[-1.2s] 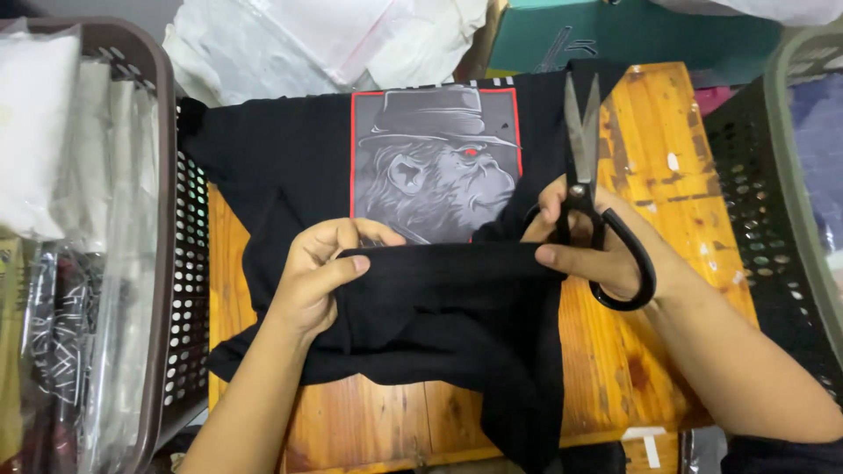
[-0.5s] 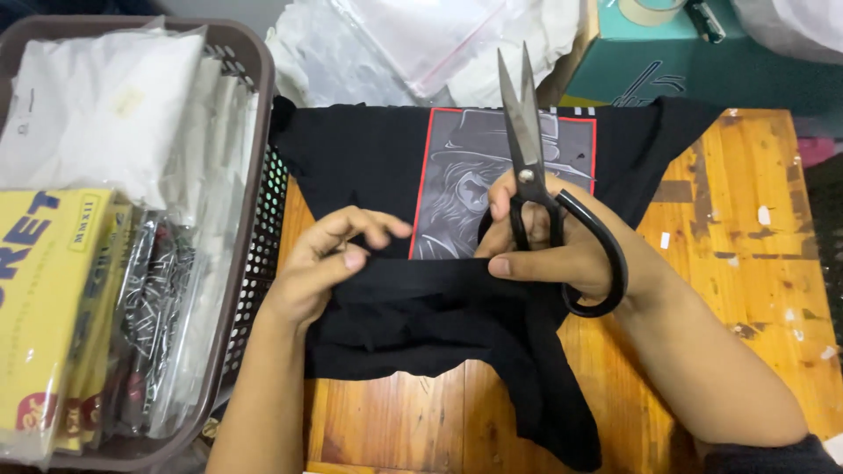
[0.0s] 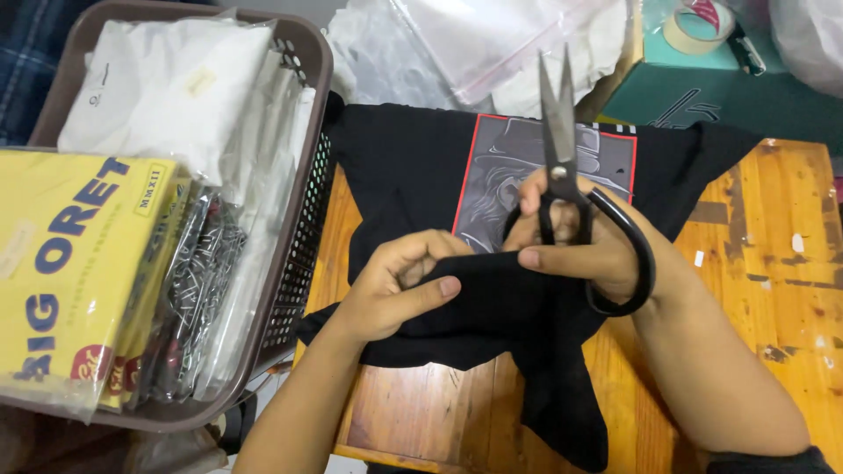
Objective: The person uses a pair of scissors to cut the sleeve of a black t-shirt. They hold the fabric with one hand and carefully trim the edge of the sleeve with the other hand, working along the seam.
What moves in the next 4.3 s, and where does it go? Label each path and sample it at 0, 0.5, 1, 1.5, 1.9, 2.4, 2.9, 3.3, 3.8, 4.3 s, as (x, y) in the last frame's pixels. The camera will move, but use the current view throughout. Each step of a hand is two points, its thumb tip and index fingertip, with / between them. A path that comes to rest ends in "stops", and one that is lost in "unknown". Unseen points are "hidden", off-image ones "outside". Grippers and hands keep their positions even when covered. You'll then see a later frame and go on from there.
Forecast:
black t-shirt with ape print: (494, 253) (492, 250) (488, 261) (500, 260) (498, 271) (508, 249) (511, 248) (521, 240) (533, 231) (530, 231)
black-handled scissors: (566, 187) (577, 197) (587, 229) (633, 290) (772, 279) (794, 285) (798, 285) (804, 285) (827, 317) (816, 319)
left hand: (459, 283)/(449, 283) (465, 290)/(458, 290) (427, 257)/(423, 263) (511, 265)/(509, 268) (645, 289)/(623, 296) (641, 297)/(626, 292) (622, 324)/(688, 293) (612, 319)/(692, 287) (618, 293)/(695, 272) (614, 287)/(686, 264)
right hand: (520, 263)/(529, 216) (532, 267)/(542, 229) (543, 242)/(557, 195) (558, 308)/(605, 283) (699, 302)/(745, 270) (722, 300)/(771, 272) (726, 299)/(773, 270) (740, 336)/(775, 266) (816, 293)/(814, 297) (785, 300)/(803, 297)

